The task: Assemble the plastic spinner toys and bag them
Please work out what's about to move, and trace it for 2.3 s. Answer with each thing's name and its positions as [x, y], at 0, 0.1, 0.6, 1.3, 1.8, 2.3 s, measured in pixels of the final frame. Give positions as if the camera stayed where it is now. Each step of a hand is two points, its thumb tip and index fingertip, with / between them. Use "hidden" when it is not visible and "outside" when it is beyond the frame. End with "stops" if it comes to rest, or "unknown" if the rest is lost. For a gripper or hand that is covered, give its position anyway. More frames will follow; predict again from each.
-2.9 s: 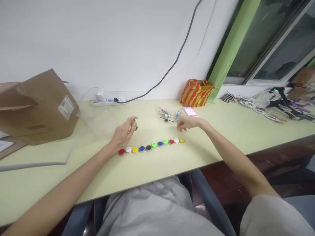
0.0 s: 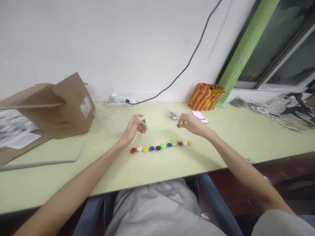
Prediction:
black spinner top: [179, 125] [191, 133] [196, 142] stops
right hand: [180, 126]/[179, 127] [193, 133]/[192, 134] [198, 143]/[196, 143] [198, 144]/[198, 144] [176, 122]/[169, 114] [179, 124]/[175, 120]

